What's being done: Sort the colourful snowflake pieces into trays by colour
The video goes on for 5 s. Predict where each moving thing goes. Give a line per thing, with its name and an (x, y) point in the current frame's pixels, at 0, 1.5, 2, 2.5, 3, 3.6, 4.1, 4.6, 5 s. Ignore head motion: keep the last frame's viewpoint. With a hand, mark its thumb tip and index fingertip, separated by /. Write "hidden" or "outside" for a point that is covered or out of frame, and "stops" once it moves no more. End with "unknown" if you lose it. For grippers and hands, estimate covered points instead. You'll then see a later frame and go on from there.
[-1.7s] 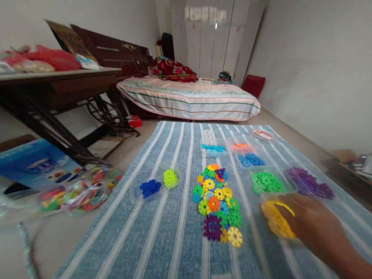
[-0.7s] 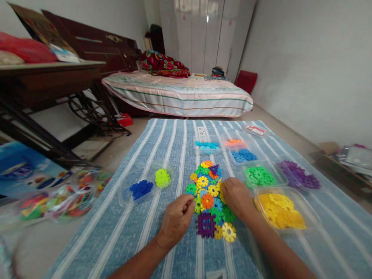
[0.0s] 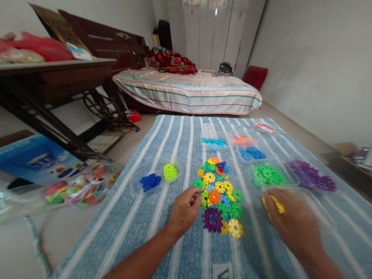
orange snowflake piece: (214, 197) (221, 174) hidden hidden hidden hidden hidden hidden hidden
lime green snowflake piece: (205, 200) (205, 200) (205, 200) (205, 200) (205, 200) (205, 200) (205, 200) (167, 169) (165, 170)
left hand: (200, 197)/(201, 194) (199, 199)/(199, 204) (199, 197)/(198, 202) (199, 197)/(198, 201) (198, 197)/(201, 192) (198, 196)/(200, 191) (196, 195)/(198, 191) (171, 167)/(172, 166) (207, 192)/(207, 190)
right hand: (264, 197)/(264, 196) (224, 171)/(222, 172) (211, 190)/(209, 187) (214, 190)/(215, 195) (219, 147)/(218, 148) (232, 178)/(229, 179) stops

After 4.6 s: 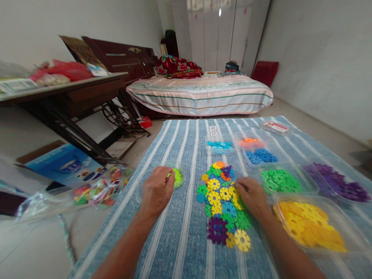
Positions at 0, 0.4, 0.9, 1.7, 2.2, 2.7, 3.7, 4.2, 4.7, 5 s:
purple square piece: (217, 230) (217, 230) (217, 230) (217, 230) (217, 230) (217, 230) (217, 229) (316, 182) hidden hidden
yellow snowflake piece: (216, 208) (216, 208) (216, 208) (216, 208) (219, 190) hidden hidden hidden hidden hidden
left hand: (173, 173)/(175, 172) (211, 198)/(212, 197) (212, 200)/(211, 200) (212, 199)/(211, 198) (224, 191)/(221, 191) (256, 197)/(259, 198) (215, 222)/(213, 224) (310, 177)/(308, 174) (257, 165)/(257, 168) (211, 178)/(211, 179)

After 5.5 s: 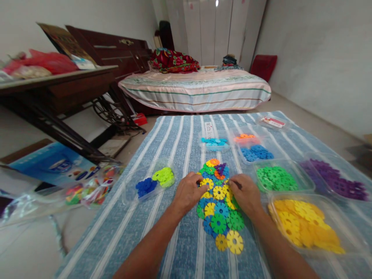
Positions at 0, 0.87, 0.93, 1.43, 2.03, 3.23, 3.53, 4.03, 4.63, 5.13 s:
left hand: (207, 187)/(204, 187) (203, 183)/(197, 185) (206, 181)/(200, 183) (244, 196)/(246, 195) (220, 204)/(217, 204) (200, 211)/(201, 210) (203, 196)/(199, 196) (203, 171)/(201, 173) (188, 211)/(186, 209) (208, 143)/(207, 140)

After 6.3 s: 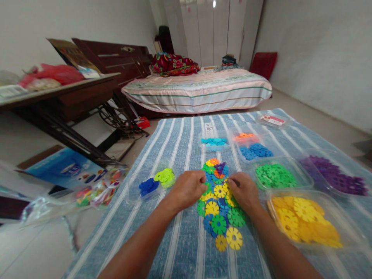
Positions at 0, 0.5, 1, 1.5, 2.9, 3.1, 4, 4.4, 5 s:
left hand: (205, 189)/(205, 190) (222, 209)/(222, 210) (216, 228)/(214, 225) (253, 176)/(253, 167) (251, 201)/(251, 199) (217, 204)/(216, 210) (212, 223)/(212, 222) (211, 224)/(214, 219) (216, 230)/(220, 229)

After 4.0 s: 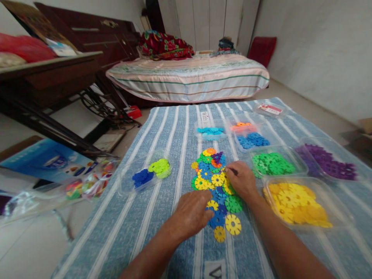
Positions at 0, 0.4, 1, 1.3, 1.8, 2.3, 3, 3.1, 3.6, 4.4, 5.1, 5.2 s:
small dark yellow snowflake piece: (220, 233) (220, 233) (220, 233) (220, 233) (220, 233) (220, 233) (220, 233) (220, 233) (220, 233) (220, 233) (224, 230) (235, 226)
blue snowflake piece: (216, 219) (216, 219) (215, 216) (216, 204) hidden hidden hidden hidden hidden hidden hidden hidden
left hand: (209, 211)/(209, 210) (207, 212)/(211, 208) (213, 218)/(217, 217) (214, 202)/(213, 201) (242, 134)/(239, 139) (206, 183)/(205, 186) (210, 211)/(210, 209) (211, 212)/(211, 210) (210, 214)/(210, 210) (251, 202)/(249, 204) (222, 232)/(218, 237) (234, 228)/(231, 234)

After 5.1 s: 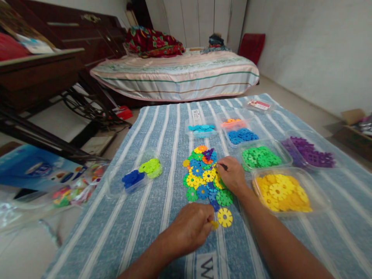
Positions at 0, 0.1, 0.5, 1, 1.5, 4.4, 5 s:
large yellow snowflake piece: (225, 217) (225, 217) (225, 217) (225, 217) (234, 212) hidden hidden
small dark yellow snowflake piece: (214, 225) (223, 219) hidden hidden hidden hidden hidden
green snowflake piece: (192, 195) (192, 195) (192, 195) (192, 195) (192, 195) (262, 144) hidden
left hand: (212, 227)/(209, 232) (224, 221)/(221, 228) (235, 208)/(234, 213) (227, 228)/(227, 219) (235, 213)/(235, 211) (258, 144)/(258, 143) (209, 188)/(204, 195)

